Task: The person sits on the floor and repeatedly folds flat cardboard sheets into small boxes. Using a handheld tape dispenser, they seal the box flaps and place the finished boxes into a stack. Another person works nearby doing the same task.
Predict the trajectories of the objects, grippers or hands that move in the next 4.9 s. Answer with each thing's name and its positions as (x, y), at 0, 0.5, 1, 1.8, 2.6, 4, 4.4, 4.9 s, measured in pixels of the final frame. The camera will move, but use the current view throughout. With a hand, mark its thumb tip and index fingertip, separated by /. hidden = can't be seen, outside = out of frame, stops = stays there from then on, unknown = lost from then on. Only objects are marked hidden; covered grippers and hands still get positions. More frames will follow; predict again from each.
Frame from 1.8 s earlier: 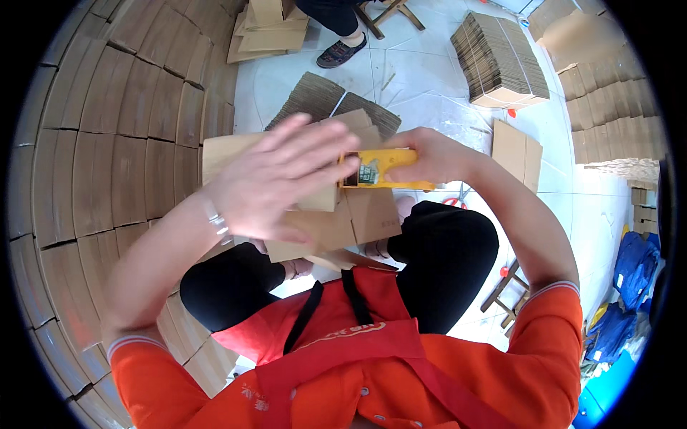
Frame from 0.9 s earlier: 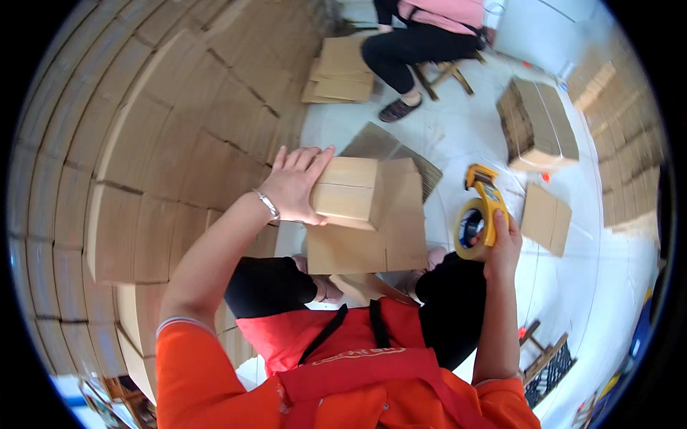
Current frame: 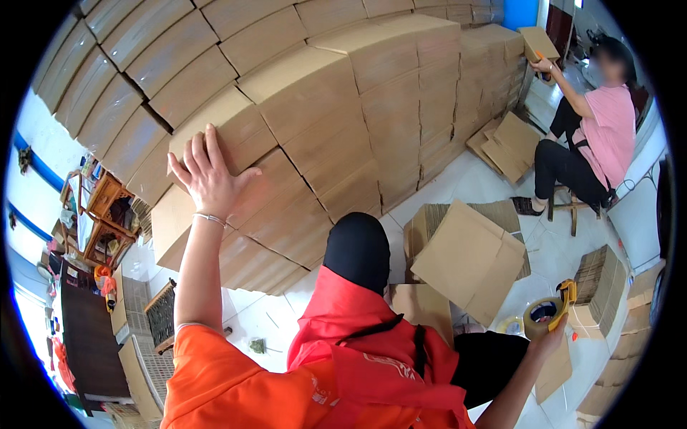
yellow tape dispenser: (551, 311) (548, 312) (545, 316) (542, 278) (535, 273) (523, 278) (483, 224) (487, 229)
small cardboard box: (222, 131) (347, 101) stops
small cardboard box: (468, 263) (468, 263) (474, 266) (492, 258) (488, 253) (480, 234) (480, 234) (475, 268)
left hand: (254, 172)/(211, 127) (451, 239)/(469, 203) (461, 247)/(459, 227) (476, 245)/(460, 248) (489, 251)/(490, 198) (498, 248)/(498, 255) (432, 211)/(433, 214) (440, 252)/(451, 230)
right hand: (568, 315)/(560, 309) (566, 318)/(557, 313) (559, 318)/(560, 308) (539, 265)/(537, 259) (525, 270)/(526, 273) (537, 304)/(539, 274) (490, 230)/(489, 229) (495, 234)/(495, 229)

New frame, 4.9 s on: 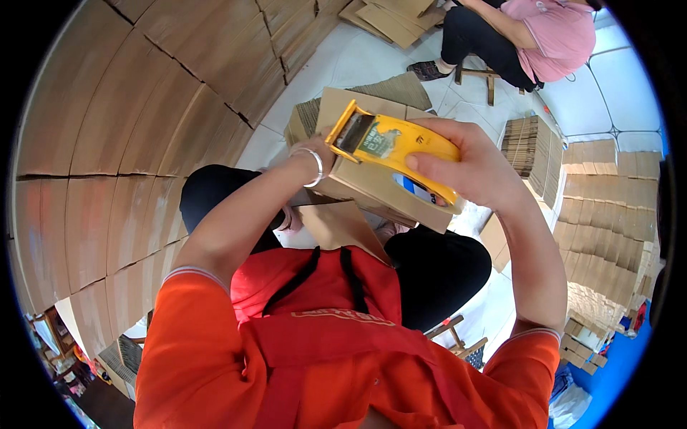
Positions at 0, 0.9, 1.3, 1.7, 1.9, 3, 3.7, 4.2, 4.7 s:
yellow tape dispenser: (392, 148) (498, 241) (471, 218) (463, 218) (453, 215) (500, 189) (508, 205) (490, 217) (489, 210)
small cardboard box: (384, 177) (415, 176) (416, 173) (416, 182) (403, 176) hidden (41, 248) stops
small cardboard box: (381, 125) (381, 125) (381, 125) (381, 125) (381, 125) (381, 125) (381, 125) (381, 125) (375, 148)
left hand: (333, 160)/(338, 127) (359, 166)/(367, 107) (354, 164)/(394, 135) (393, 228)/(442, 199) (405, 233)/(439, 212) unknown
right hand: (410, 163)/(405, 141) (507, 254)/(499, 225) (479, 228)/(473, 205) (461, 225)/(460, 208) (449, 222)/(452, 208) (517, 197)/(515, 190) (521, 205)/(513, 192) (515, 221)/(504, 213) (501, 214)/(500, 199)

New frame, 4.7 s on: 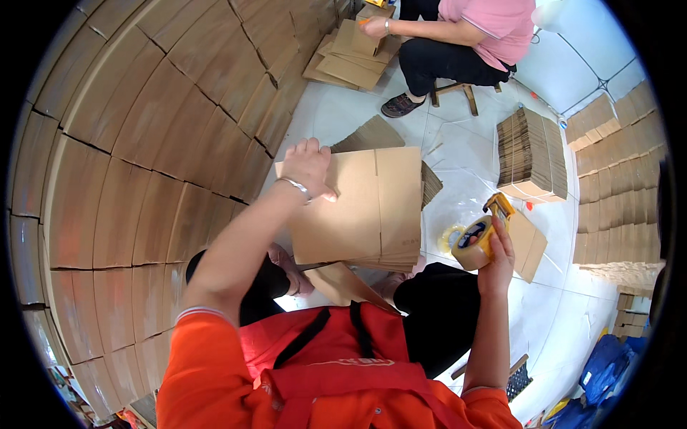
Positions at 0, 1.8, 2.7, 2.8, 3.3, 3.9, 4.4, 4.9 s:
yellow tape dispenser: (482, 233) (435, 202) (432, 227) (413, 228) (417, 230) (315, 208) (326, 206) (367, 217)
small cardboard box: (354, 204) (368, 210) (355, 214) (351, 211) (329, 199) (361, 221) stops
left hand: (331, 194)/(321, 159) (350, 194)/(324, 183) (352, 213)/(341, 177) (348, 212)/(340, 178) (362, 210)/(370, 210) (309, 189)/(321, 190) (318, 231)/(321, 192) (318, 249)/(318, 173)
right hand: (495, 233)/(492, 217) (438, 189)/(420, 197) (464, 272)/(451, 211) (443, 263)/(430, 209) (451, 274)/(434, 212) (319, 225)/(337, 206) (327, 223)/(348, 198) (381, 237)/(377, 201)

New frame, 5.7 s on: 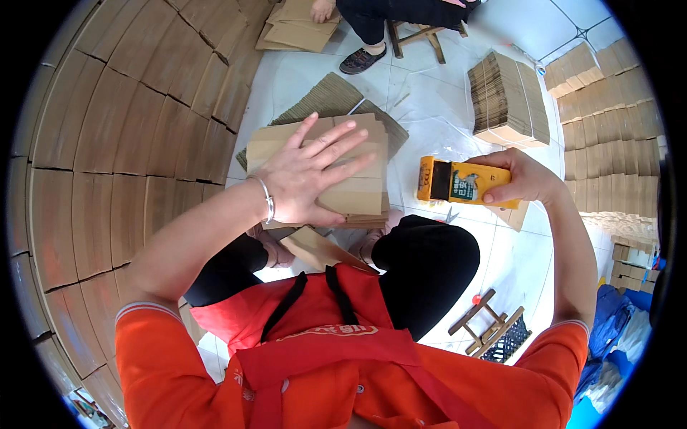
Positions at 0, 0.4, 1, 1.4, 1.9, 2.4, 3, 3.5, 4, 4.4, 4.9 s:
yellow tape dispenser: (465, 182) (422, 180) (405, 183) (431, 155) (417, 149) (406, 140) (370, 233) (240, 237) (435, 165) (406, 149) (381, 143)
small cardboard box: (317, 177) (319, 175) (304, 160) (295, 174) hidden (89, 7) hidden hidden hidden hidden hidden
small cardboard box: hidden hidden hidden (313, 161) (313, 161) (313, 161) (313, 161) (335, 163) (327, 169) (320, 178) (307, 176)
left hand: (336, 220)/(373, 157) (333, 220)/(375, 193) (375, 222)/(359, 190) (254, 210)/(263, 127) unknown
right hand: (481, 200)/(465, 168) (426, 195)/(417, 171) (404, 199)/(416, 181) (456, 146)/(444, 149) (441, 140)/(430, 143) (411, 165)/(428, 130) (311, 281)/(273, 214) (284, 290)/(251, 244) (421, 152)/(418, 151) (395, 136)/(397, 138) (359, 177)/(373, 151)

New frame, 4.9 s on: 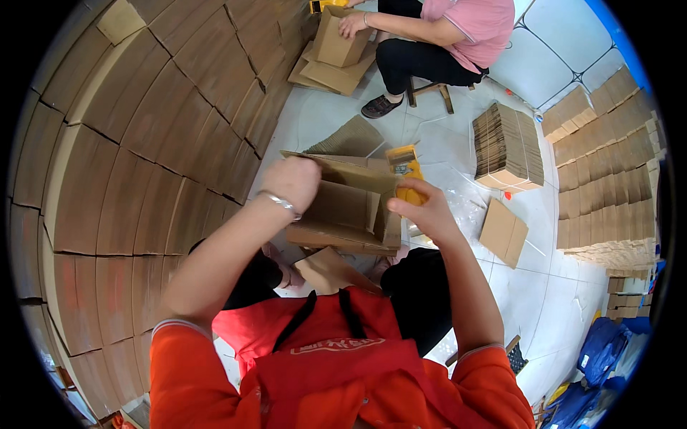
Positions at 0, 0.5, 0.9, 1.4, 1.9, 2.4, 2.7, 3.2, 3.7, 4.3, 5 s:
yellow tape dispenser: (406, 177) (411, 178) (414, 181) (405, 178) (394, 192) (358, 180) (314, 168) (320, 171) (319, 167) (443, 222) (419, 213)
small cardboard box: (343, 198) (353, 186) (355, 193) (347, 197) (339, 199) (339, 199) (339, 199) (351, 200) (333, 184) (351, 186) (341, 187)
left hand: (318, 171)/(303, 180) (338, 189)/(311, 134) (336, 173)/(322, 150) (332, 175)/(320, 151) (337, 164)/(348, 168) (286, 145)/(295, 156) (284, 156)/(284, 162) (315, 196)/(310, 186) (307, 206)/(321, 147) (301, 210)/(312, 147) (376, 249)/(379, 218)
right hand: (389, 202)/(397, 185) (386, 191)/(398, 187) (390, 191)/(399, 186) (438, 199)/(424, 167) (421, 213)/(409, 181) (381, 193)/(372, 166) (314, 164)/(331, 162) (318, 166)/(335, 163) (311, 166)/(329, 165) (453, 230)/(450, 217) (415, 223)/(429, 210)

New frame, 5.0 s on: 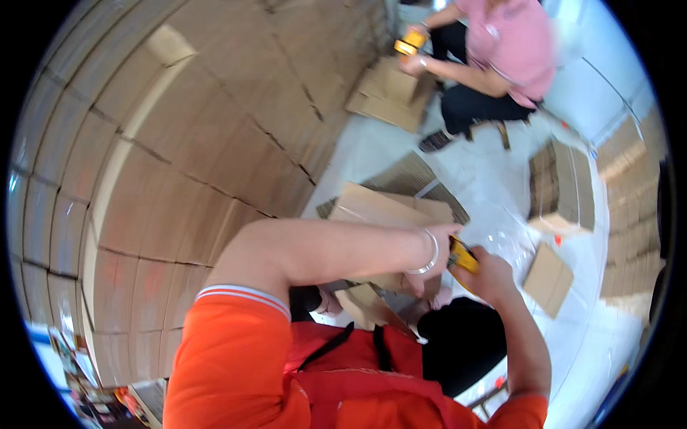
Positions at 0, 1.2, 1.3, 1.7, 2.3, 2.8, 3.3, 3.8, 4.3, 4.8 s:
yellow tape dispenser: (462, 260) (491, 248) (488, 243) (498, 252) (501, 252) (461, 244) (469, 241) (468, 231) (459, 240) (474, 241)
small cardboard box: (386, 227) (140, 85) (140, 85) (140, 85) (140, 85) (140, 85) (140, 85) (140, 85) (140, 85) hidden
small cardboard box: (380, 270) (380, 270) (380, 270) (390, 245) (398, 233) (420, 242) (409, 257) (405, 243) (405, 247) (403, 230)
left hand: (413, 292)/(421, 261) (207, 98)/(173, 50) (299, 166)/(296, 116) (376, 234)/(378, 189) (376, 232)/(365, 223) (399, 269)/(383, 265) (365, 280)/(344, 268) (363, 270)/(343, 273) (370, 280)/(347, 287) (345, 216)/(334, 219)
right hand: (457, 270)/(473, 257) (499, 249)/(501, 243) (503, 239)/(497, 241) (520, 247)/(520, 239) (493, 250)/(496, 240) (457, 222)/(460, 220) (464, 232)/(466, 218) (456, 230)/(458, 216) (454, 230)/(452, 226) (450, 254)/(457, 254)

